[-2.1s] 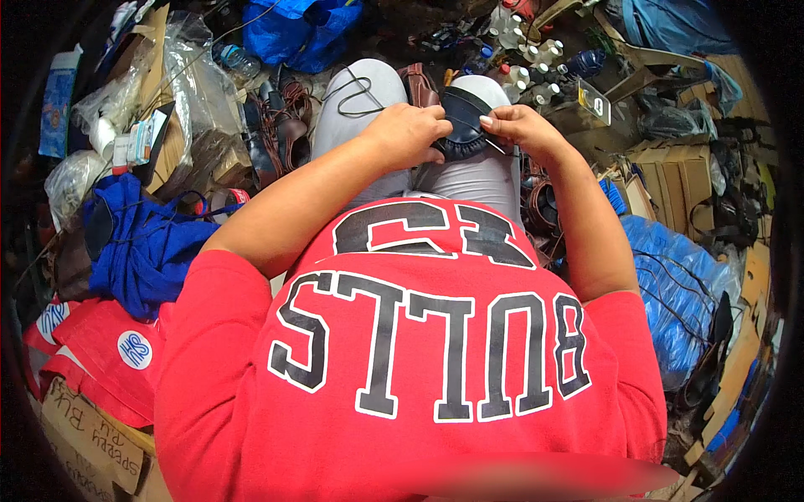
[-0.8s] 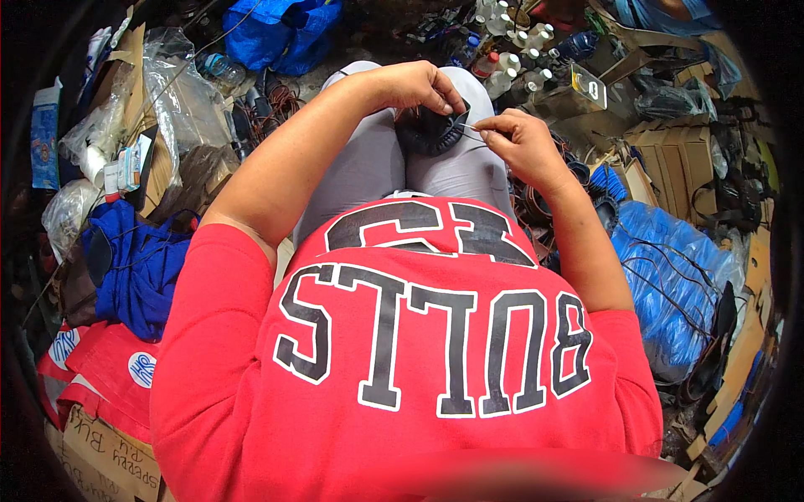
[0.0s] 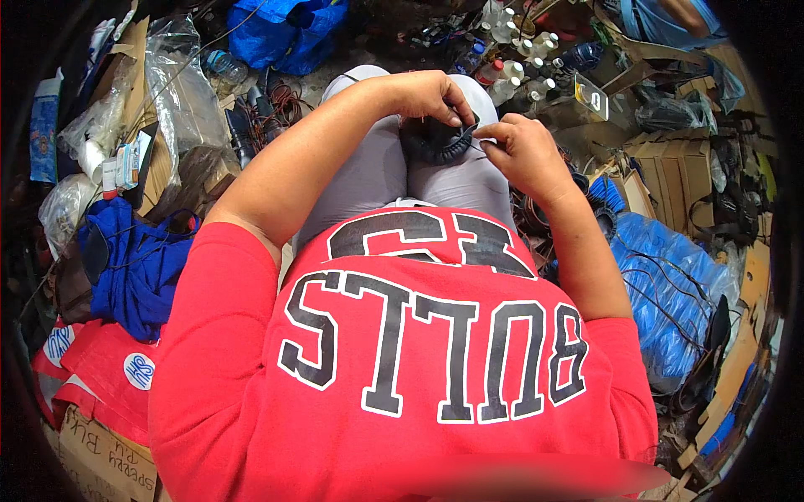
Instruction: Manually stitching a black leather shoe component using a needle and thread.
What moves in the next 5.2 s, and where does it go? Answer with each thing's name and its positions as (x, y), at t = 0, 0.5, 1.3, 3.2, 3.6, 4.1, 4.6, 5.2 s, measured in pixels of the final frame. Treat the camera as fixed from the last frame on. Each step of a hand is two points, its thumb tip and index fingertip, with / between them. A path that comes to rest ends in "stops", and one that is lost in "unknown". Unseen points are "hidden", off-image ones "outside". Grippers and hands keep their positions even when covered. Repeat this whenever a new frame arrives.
steel sewing needle: (471, 133) (473, 134) (465, 142) (467, 143) (468, 136) (466, 135) (465, 135) (449, 129)
steel sewing needle: hidden hidden (438, 128) (439, 125) (447, 130) (449, 131) (451, 133) (466, 130)
long black thread: (477, 147) (481, 148) (341, 104) (324, 134) (334, 121) (336, 120) (339, 118) (345, 108)
left hand: (456, 127)/(469, 124) (456, 132)/(472, 125) (413, 138)/(425, 127) (415, 136)/(425, 129) (426, 130)/(441, 125) (428, 132)/(442, 128) (430, 138)/(447, 128) (436, 132)/(437, 124)
right hand: (492, 146)/(481, 137) (489, 150)/(476, 138) (479, 161)/(468, 141) (483, 159)/(473, 146) (492, 145)/(472, 136) (487, 145)/(471, 135) (481, 151)/(468, 135) (477, 136)/(480, 136)

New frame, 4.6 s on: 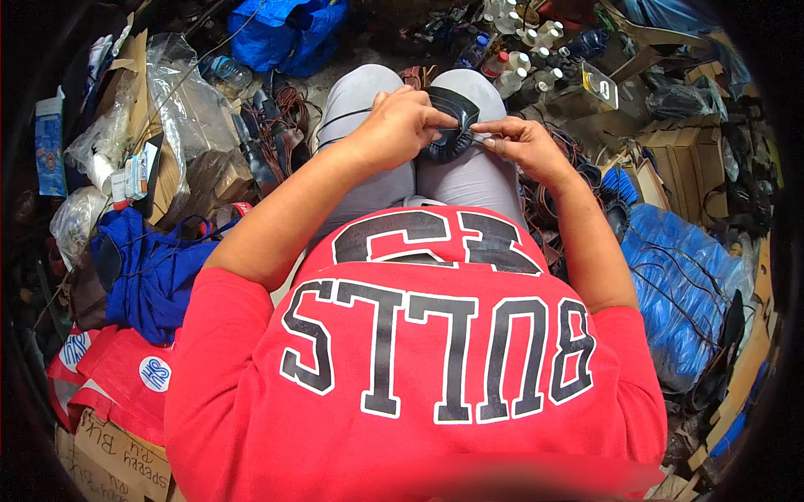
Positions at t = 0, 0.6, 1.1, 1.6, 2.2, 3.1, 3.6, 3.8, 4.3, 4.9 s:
steel sewing needle: (470, 131) (453, 125) hidden hidden hidden hidden hidden hidden (456, 123) (461, 128)
steel sewing needle: (456, 129) (471, 126) (489, 127) (496, 123) hidden hidden hidden hidden (474, 123) (470, 133)
long black thread: (342, 119) (347, 109) (487, 141) (483, 132) (372, 106) (363, 119) (390, 118) (374, 112) (490, 135) (483, 151)
left hand: (435, 135)/(452, 124) (440, 129)/(442, 120) (443, 126)/(448, 121) (443, 123)/(443, 118) (322, 111)/(325, 110) (110, 151)/(107, 147) (370, 122)/(364, 129) (353, 95)/(358, 79) (455, 125)/(454, 114) (455, 133)/(469, 125)
right hand: (487, 146)/(473, 131) (482, 131)/(486, 131) (505, 148)/(509, 152) (508, 120)/(509, 111) (545, 136)/(543, 136) (688, 192)/(691, 183) (510, 131)/(518, 147) (550, 128)/(538, 118) (493, 123)/(487, 116) (490, 149)/(478, 135)

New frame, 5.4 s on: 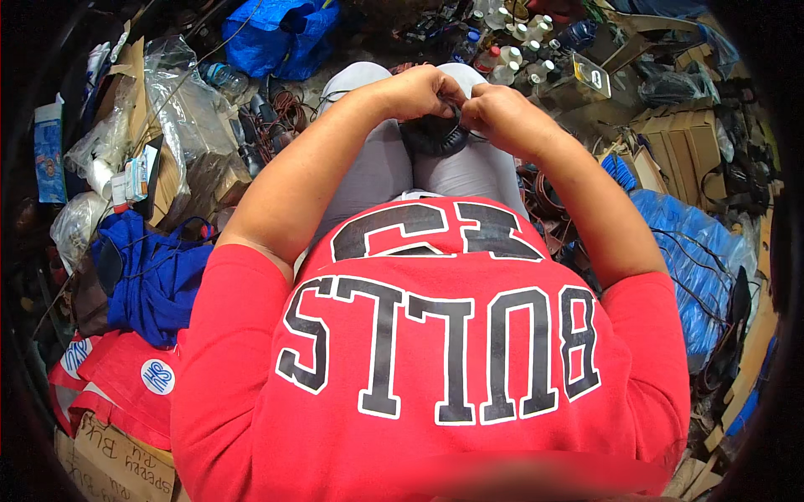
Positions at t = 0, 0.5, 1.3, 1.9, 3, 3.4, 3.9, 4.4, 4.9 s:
black and brown leather shoe upper: (436, 128) (434, 112) (434, 112) (434, 112) (441, 114) (442, 116) (441, 126) stops
steel sewing needle: hidden hidden hidden hidden hidden (530, 135) (474, 122) (472, 120) (468, 121)
long black thread: (477, 136) (398, 119) (487, 108) (352, 103) (352, 103) (498, 131) (480, 131) (472, 129) (355, 78)
left hand: (446, 121)/(462, 114) (371, 130)/(376, 117) (383, 40)/(423, 65) (300, 104)/(301, 76) (431, 162)/(438, 140) (432, 108)/(435, 99) (461, 114)/(467, 110) (458, 117)/(470, 111) (448, 119)/(461, 107)
right hand: (480, 125)/(469, 122) (481, 145)/(479, 133) (547, 76)/(526, 82) (555, 129)/(554, 104) (472, 131)/(492, 143) (531, 146)/(534, 157) (501, 134)/(488, 124) (490, 131)/(480, 123) (477, 130)/(472, 122)

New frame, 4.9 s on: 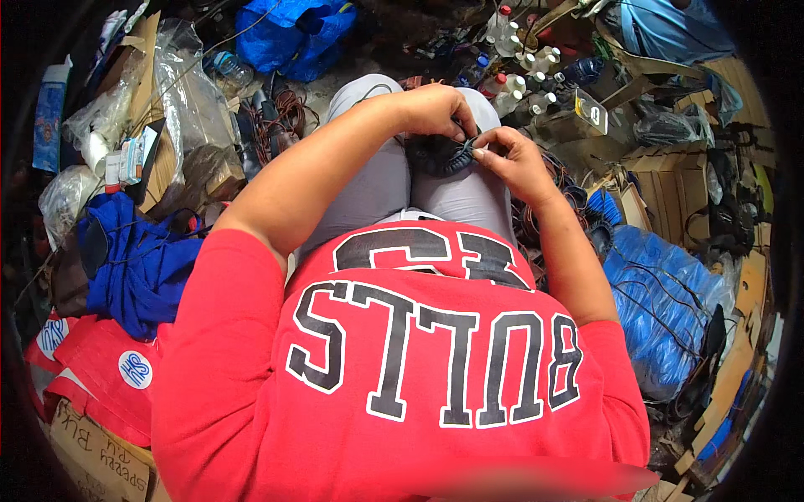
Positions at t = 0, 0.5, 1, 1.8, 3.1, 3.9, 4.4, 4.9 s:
steel sewing needle: hidden hidden (459, 143) (456, 145) (502, 132) hidden hidden hidden
long black thread: (374, 90) (381, 97) (361, 107) (371, 105) (498, 150) (517, 146) (497, 156) (477, 153)
left hand: (453, 142)/(468, 133) (329, 92)/(350, 83) (436, 142)/(450, 136) (441, 149)/(450, 138) (448, 142)/(448, 137) (451, 95)/(448, 106) (95, 124)/(92, 124) (390, 135)/(381, 139)
right hand: (481, 157)/(476, 149) (483, 176)/(473, 156) (491, 165)/(476, 152) (485, 163)/(475, 144) (517, 135)/(520, 128) (563, 93)/(541, 96) (683, 218)/(683, 210) (492, 157)/(492, 170)

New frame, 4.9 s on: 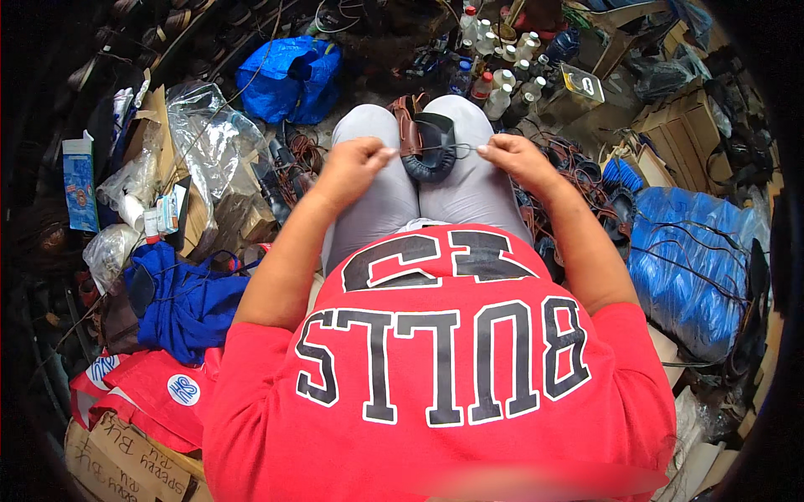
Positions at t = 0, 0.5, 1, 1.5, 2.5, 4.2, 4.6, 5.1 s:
black and brown leather shoe upper: (427, 143) (433, 147) (432, 152) (437, 156) (437, 145) (430, 146) (444, 139) (435, 140)
long black thread: (462, 149) (482, 151) (478, 159) (347, 131) (362, 132) (336, 141) stops
left hand: (385, 155)/(379, 160) (432, 145)/(434, 127) (450, 145)/(449, 142) (442, 158)/(457, 151) (427, 163)/(428, 156) (405, 178)/(412, 155) (424, 181)/(424, 157) (430, 191)/(434, 167)
right hand: (483, 151)/(488, 163) (492, 138)/(483, 129) (470, 152)/(465, 145) (479, 160)/(465, 155) (477, 152)/(482, 147) (475, 125)/(467, 102) (464, 145)/(478, 156) (515, 123)/(520, 123)

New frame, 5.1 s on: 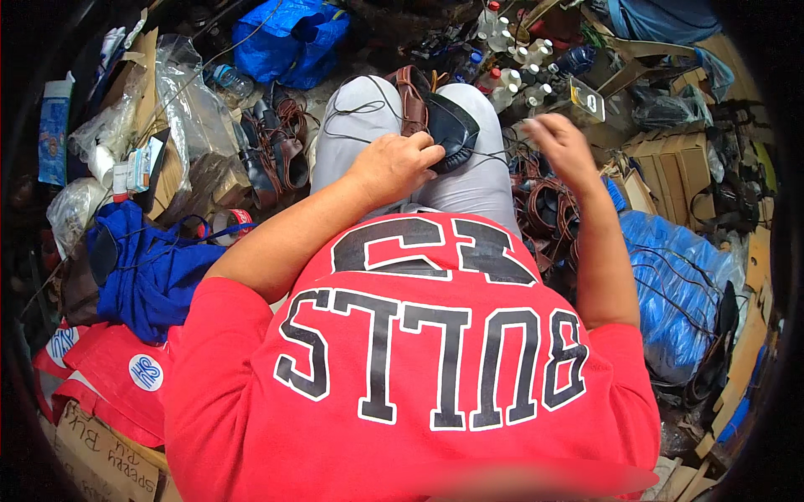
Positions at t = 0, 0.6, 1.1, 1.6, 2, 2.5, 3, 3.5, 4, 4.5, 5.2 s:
black and brown leather shoe upper: (445, 128) (446, 142) (443, 143) (445, 146) (443, 145) (440, 146) (443, 132) stops
steel sewing needle: hidden (488, 158) (482, 153) (477, 143) (473, 141) (469, 144) (467, 147) (466, 148) (468, 145) (466, 142) (456, 143)
steel sewing needle: hidden hidden hidden hidden hidden hidden (440, 150) (447, 143) (452, 141) (456, 140) (466, 144)
long black thread: (356, 110) (484, 147) (473, 137) (470, 132) (472, 135) (363, 80) (371, 100) stops
left hand: (429, 178)/(438, 155) (460, 125)/(466, 116) (464, 132)/(468, 130) (460, 136)/(470, 132) (456, 141)/(471, 136) (452, 135)/(462, 130) (418, 152)/(427, 146) (428, 157)/(435, 147) (426, 138)/(440, 135) (440, 141)/(448, 138) (454, 148)/(454, 138)
right hand: (529, 129)/(532, 130) (491, 171)/(511, 182) (502, 160)/(490, 148) (498, 152)/(487, 144) (495, 149)/(483, 142) (477, 151)/(473, 145) (483, 168)/(471, 147) (481, 170)/(472, 150) (491, 156)/(473, 146) (489, 158)/(471, 144) (468, 148)/(470, 145)

